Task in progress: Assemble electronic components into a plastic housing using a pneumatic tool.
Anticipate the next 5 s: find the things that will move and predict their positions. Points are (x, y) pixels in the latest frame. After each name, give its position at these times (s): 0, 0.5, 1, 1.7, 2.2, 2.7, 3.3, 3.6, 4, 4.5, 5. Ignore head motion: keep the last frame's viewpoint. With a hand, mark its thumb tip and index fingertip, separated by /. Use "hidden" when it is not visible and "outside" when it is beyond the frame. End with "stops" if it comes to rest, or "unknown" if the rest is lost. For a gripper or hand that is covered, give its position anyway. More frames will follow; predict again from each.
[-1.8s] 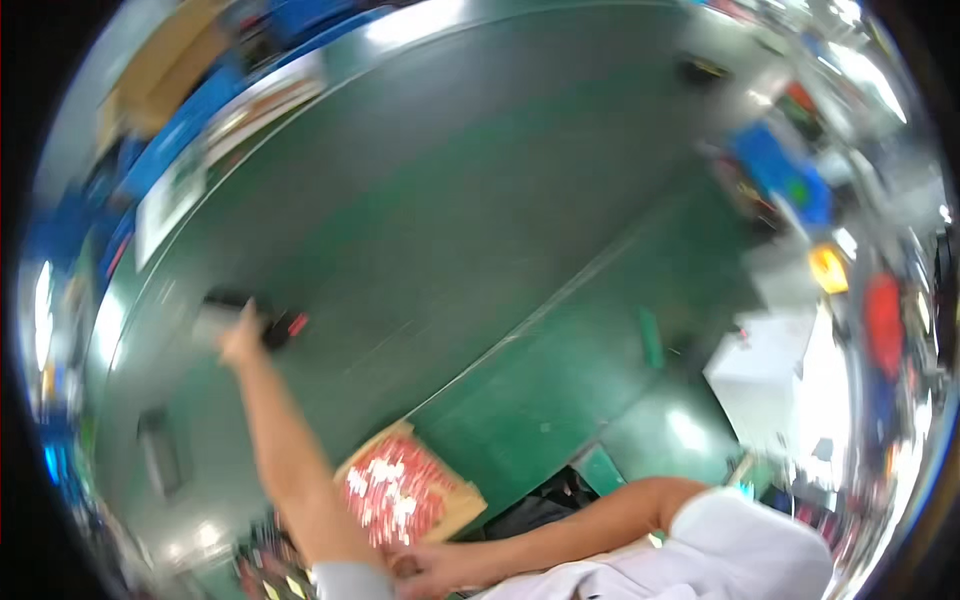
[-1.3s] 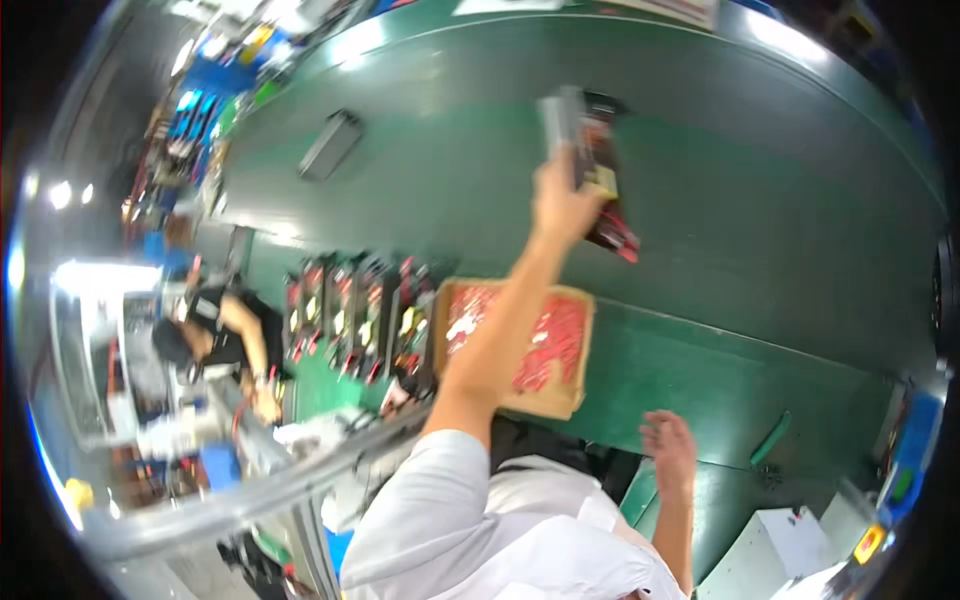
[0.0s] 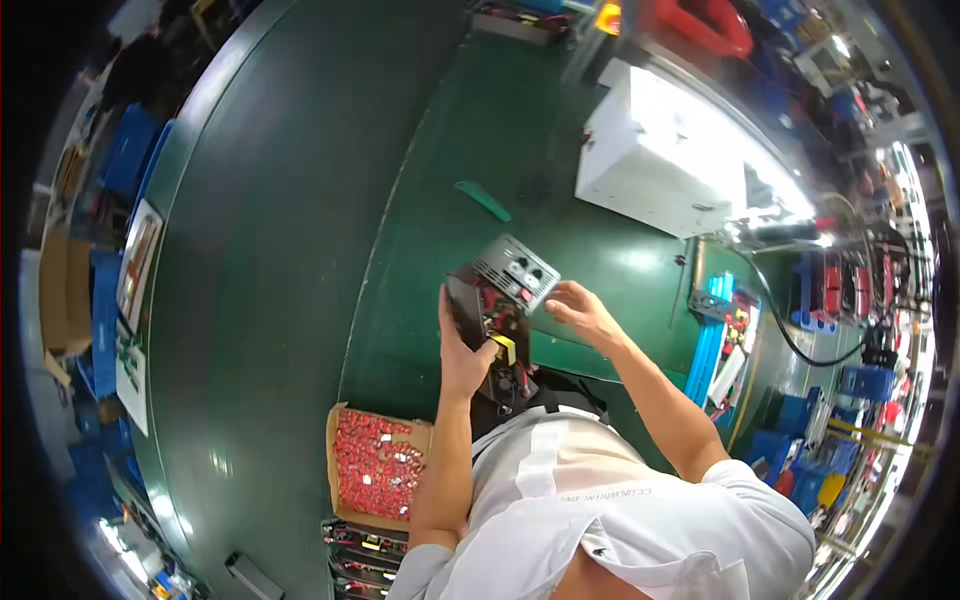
black inverter housing with wired end panels: (498, 322) (663, 326) (589, 270) (486, 213) (652, 324) (694, 334) (689, 343) (678, 344) (672, 342) (683, 340) (710, 335)
left hand: (493, 344)/(451, 285) (590, 331)/(587, 277) (500, 244)/(500, 233) (388, 205)/(393, 183) (562, 344)/(574, 343) (576, 392)/(561, 389) (642, 363)/(608, 283) (632, 355)/(613, 286) (620, 346)/(615, 291) (616, 334)/(614, 285) (628, 309)/(604, 265)
right hand: (547, 307)/(545, 290) (639, 338)/(644, 299) (563, 393)/(541, 396) (516, 462)/(514, 487) (625, 321)/(602, 317) (639, 330)/(644, 296) (652, 377)/(680, 306) (639, 374)/(656, 321) (636, 378)/(654, 336) (651, 364)/(669, 311) (672, 309)/(662, 281)

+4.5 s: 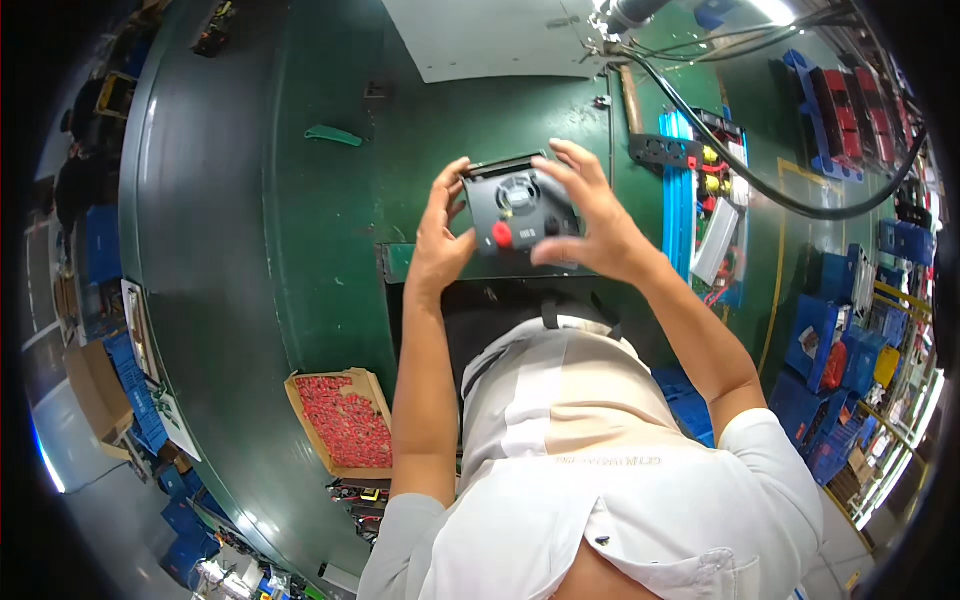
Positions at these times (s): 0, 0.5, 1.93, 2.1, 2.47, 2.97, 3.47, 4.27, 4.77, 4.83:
black inverter housing with wired end panels: (521, 210) (504, 180) (501, 157) (499, 153) (500, 154) (501, 192) (500, 180) (517, 229) (507, 231) (505, 225)
left hand: (488, 222)/(463, 162) (485, 186)/(445, 144) (480, 159)/(467, 112) (477, 145)/(465, 104) (473, 141)/(461, 102) (488, 210)/(458, 154) (474, 201)/(445, 148) (486, 246)/(466, 181) (492, 239)/(473, 178) (491, 238)/(474, 178)
right hand: (535, 251)/(534, 170) (528, 165)/(524, 132) (471, 294)/(470, 239) (423, 308)/(410, 292) (424, 346)/(408, 377) (524, 248)/(493, 161) (548, 219)/(558, 133) (558, 263)/(563, 188) (529, 244)/(482, 203) (526, 242)/(479, 200)

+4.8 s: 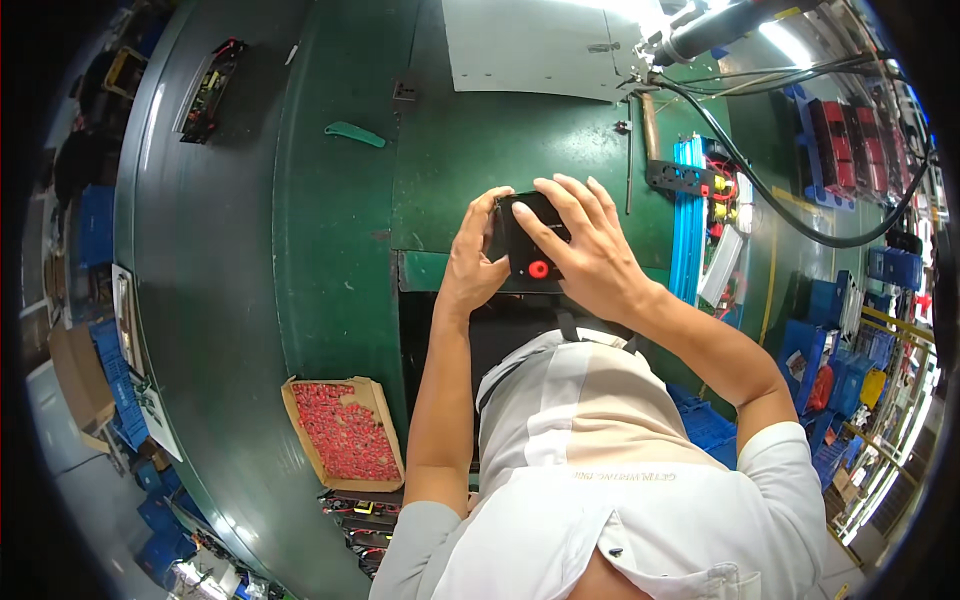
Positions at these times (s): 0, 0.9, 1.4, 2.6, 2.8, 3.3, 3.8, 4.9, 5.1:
left hand: (519, 252)/(507, 191) (519, 247)/(506, 194) (507, 252)/(507, 191) (513, 210)/(503, 191) (516, 203)/(506, 191) (510, 199)/(508, 197) (513, 198)/(511, 197) (527, 199)/(509, 192) (525, 196)/(509, 190)
right hand: (556, 258)/(519, 213) (557, 254)/(514, 215) (552, 245)/(507, 210) (560, 266)/(531, 215) (560, 259)/(534, 206) (559, 259)/(529, 203) (559, 258)/(531, 204) (541, 249)/(574, 171) (541, 246)/(574, 168)

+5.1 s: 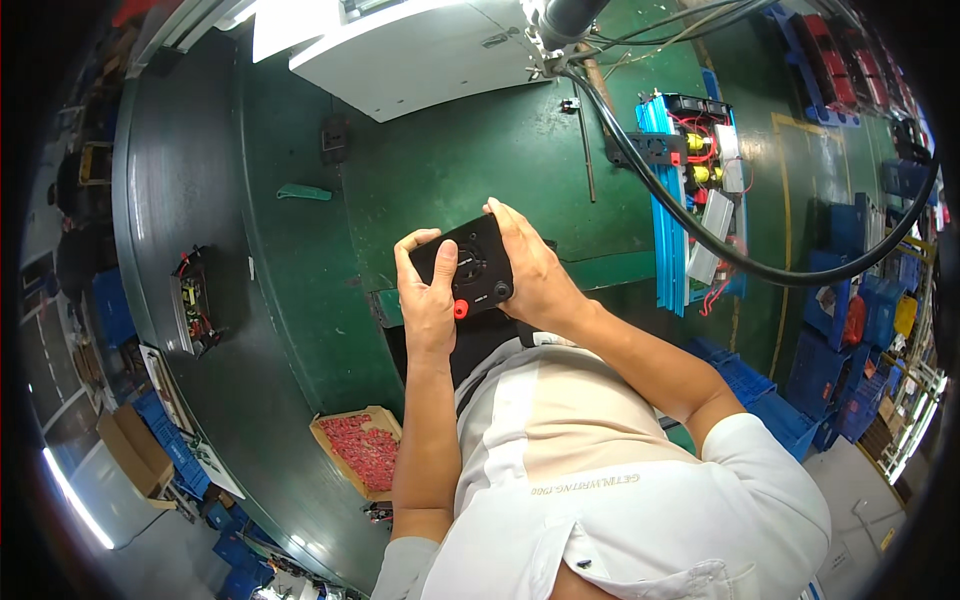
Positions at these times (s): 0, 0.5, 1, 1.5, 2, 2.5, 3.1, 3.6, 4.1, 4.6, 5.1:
black inverter housing with wired end panels: (465, 267) (469, 266) (476, 265) (482, 267) (483, 269) (486, 278) (482, 284) stops
black and red pneumatic screwdriver: (570, 18) (570, 18) (570, 18) outside (688, 118) (712, 180) (692, 175) (707, 215) (697, 223) (647, 215) (626, 155)
left hand: (450, 245)/(438, 236) (451, 242)/(439, 235) (452, 242)/(441, 235) (461, 238)/(448, 235) (459, 249)/(447, 243) (463, 256)/(451, 251) (461, 263)/(447, 255) (462, 262)/(448, 254) (463, 261)/(448, 253) (465, 267)/(450, 259) (466, 269)/(445, 260)
right hand: (485, 282)/(496, 200) (490, 281)/(498, 199) (518, 261)/(544, 153) outside (644, 43)/(697, 31) (666, 397)/(753, 388) (538, 263)/(693, 208) (524, 349)/(666, 332) (553, 355)/(700, 349) (475, 272)/(570, 213) (525, 155)/(550, 141)

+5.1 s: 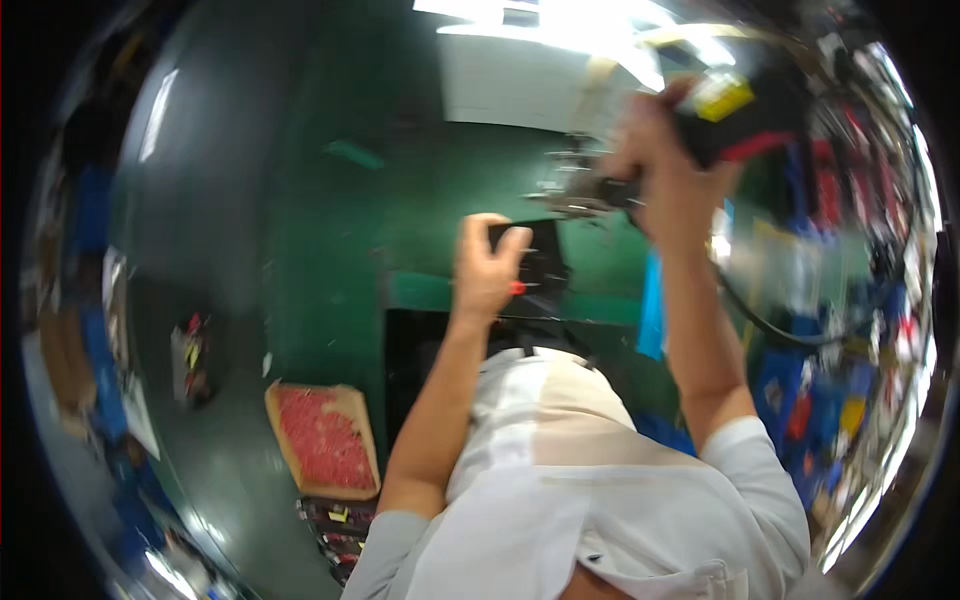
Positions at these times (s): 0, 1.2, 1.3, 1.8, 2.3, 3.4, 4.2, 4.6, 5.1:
black inverter housing with wired end panels: (192, 361) (195, 362) (185, 344) (305, 261) (348, 271) stops
black and red pneumatic screwdriver: (682, 142) (769, 76) (756, 72) (751, 76) (709, 60) (709, 60) (709, 60) (709, 60) (739, 60)
left hand: (523, 233)/(506, 224) (190, 356)/(189, 359) (192, 335)/(186, 334) (335, 271)/(322, 258) (288, 129)/(294, 134) (511, 240)/(499, 212) (518, 235)/(505, 212) stops
right hand: (646, 115)/(660, 111) (786, 35)/(802, 57) (775, 27)/(797, 55) (753, 50)/(806, 71) (369, 327)/(359, 274) (545, 290)/(520, 222) (542, 290)/(521, 217) (698, 83)/(781, 92) (757, 16)/(764, 17)

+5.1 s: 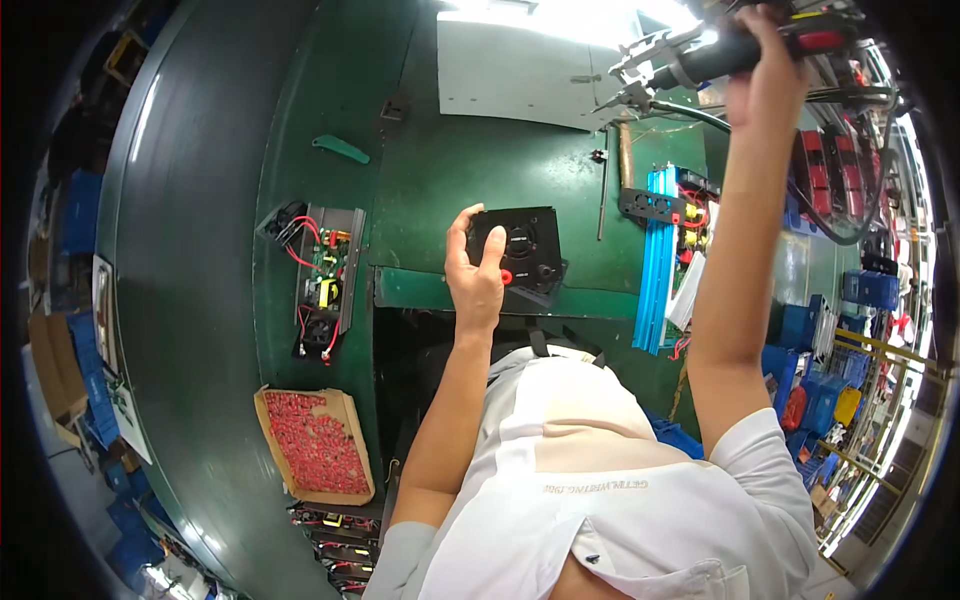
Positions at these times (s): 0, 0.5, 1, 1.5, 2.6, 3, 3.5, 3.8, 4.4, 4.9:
black inverter housing with wired end panels: (516, 252) (521, 247) (523, 249) (526, 248) (493, 254) (484, 214) (483, 260) (491, 272) (502, 264) (493, 198)
black and red pneumatic screwdriver: (735, 52) (637, 101) (610, 102) (575, 91) (723, 79) (686, 97) stops
left hand: (501, 231)/(487, 210) (504, 229)/(482, 205) (506, 231)/(483, 209) (505, 231)/(465, 208) (470, 262)/(438, 227) (473, 253)/(468, 233) (478, 273)/(488, 278) (483, 281)/(494, 288) (511, 333)/(470, 268) (452, 235)/(466, 178)
right hand: (758, 9)/(763, 9) (585, 40)/(610, 30) (549, 52)/(580, 32) (462, 79)/(483, 48) (709, 87)/(773, 83) (566, 284)/(577, 247) (558, 297)/(560, 266) (559, 310)/(556, 282) (552, 287)/(548, 272) (412, 328)/(353, 385)

